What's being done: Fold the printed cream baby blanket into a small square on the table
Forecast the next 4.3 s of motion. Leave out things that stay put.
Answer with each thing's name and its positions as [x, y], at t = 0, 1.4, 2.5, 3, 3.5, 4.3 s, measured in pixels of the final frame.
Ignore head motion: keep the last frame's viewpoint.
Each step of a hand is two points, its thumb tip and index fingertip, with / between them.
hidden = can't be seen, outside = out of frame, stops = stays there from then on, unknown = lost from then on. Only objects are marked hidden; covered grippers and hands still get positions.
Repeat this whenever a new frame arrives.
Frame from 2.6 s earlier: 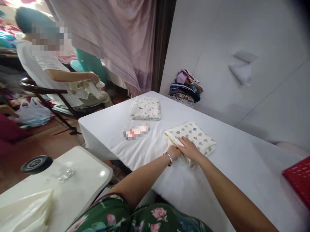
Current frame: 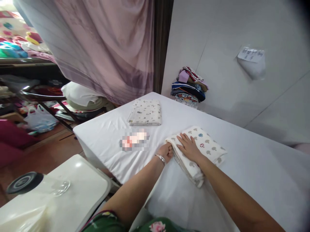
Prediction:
cream baby blanket with colorful mushroom print: [198, 151] [195, 145] [196, 147] [195, 146] [199, 148] [217, 186]
left hand: [173, 143]/[170, 146] [204, 174]/[204, 162] [201, 172]/[200, 173] [203, 185]/[205, 169] [198, 172]/[204, 165] [197, 173]/[195, 168]
right hand: [178, 144]/[177, 136] [229, 150]/[225, 151] [222, 150]/[221, 150] [218, 149]/[220, 152] [226, 147]/[227, 145] [214, 144]/[217, 141]

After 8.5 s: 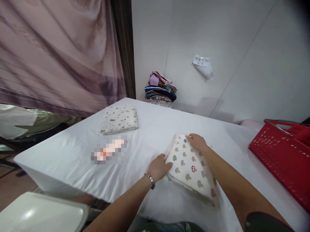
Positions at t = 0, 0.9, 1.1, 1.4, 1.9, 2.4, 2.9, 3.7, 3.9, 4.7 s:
cream baby blanket with colorful mushroom print: [191, 166] [200, 154] [200, 154] [200, 154] [201, 155] [183, 148] stops
left hand: [171, 163]/[167, 159] [192, 170]/[187, 167] [188, 164]/[183, 162] [175, 142]/[173, 142] [183, 139]/[179, 137] [164, 145]/[160, 145] [163, 141]/[158, 145] stops
right hand: [188, 137]/[189, 139] [204, 133]/[210, 127] [202, 135]/[203, 132] [215, 150]/[218, 148] [218, 155]/[220, 154] [198, 140]/[198, 137] [209, 158]/[209, 158] [199, 159]/[200, 163] [198, 161]/[200, 164] [202, 161]/[205, 168]

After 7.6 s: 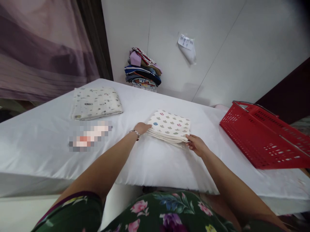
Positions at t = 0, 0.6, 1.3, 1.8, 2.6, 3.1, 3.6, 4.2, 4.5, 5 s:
right hand: [186, 135]/[186, 137] [184, 139]/[185, 140] [182, 140]/[184, 143] [185, 142]/[188, 138] [180, 144]/[184, 138] [181, 146]/[183, 138] [170, 140]/[169, 137] [176, 138]/[173, 135] [176, 138]/[172, 137] [171, 140]/[170, 139]

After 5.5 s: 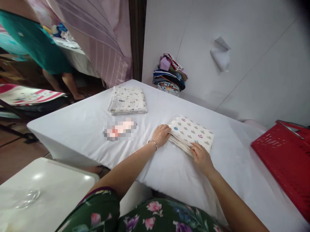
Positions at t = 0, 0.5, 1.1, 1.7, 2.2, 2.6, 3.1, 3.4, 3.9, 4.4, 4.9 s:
left hand: [170, 134]/[171, 132] [175, 139]/[172, 141] [174, 141]/[173, 142] [182, 146]/[181, 148] [183, 147]/[184, 147] [188, 150]/[188, 151] [188, 152]/[188, 153] [192, 155]/[190, 155] [186, 149]/[185, 149] [167, 134]/[168, 130] [165, 132]/[167, 130]
right hand: [193, 150]/[191, 152] [193, 150]/[190, 150] [193, 149]/[190, 149] [192, 150]/[189, 149] [194, 150]/[189, 146] [197, 150]/[193, 142] [201, 155]/[197, 150] [199, 156]/[195, 150] [198, 156]/[194, 149] [198, 157]/[194, 150] [197, 158]/[192, 153]

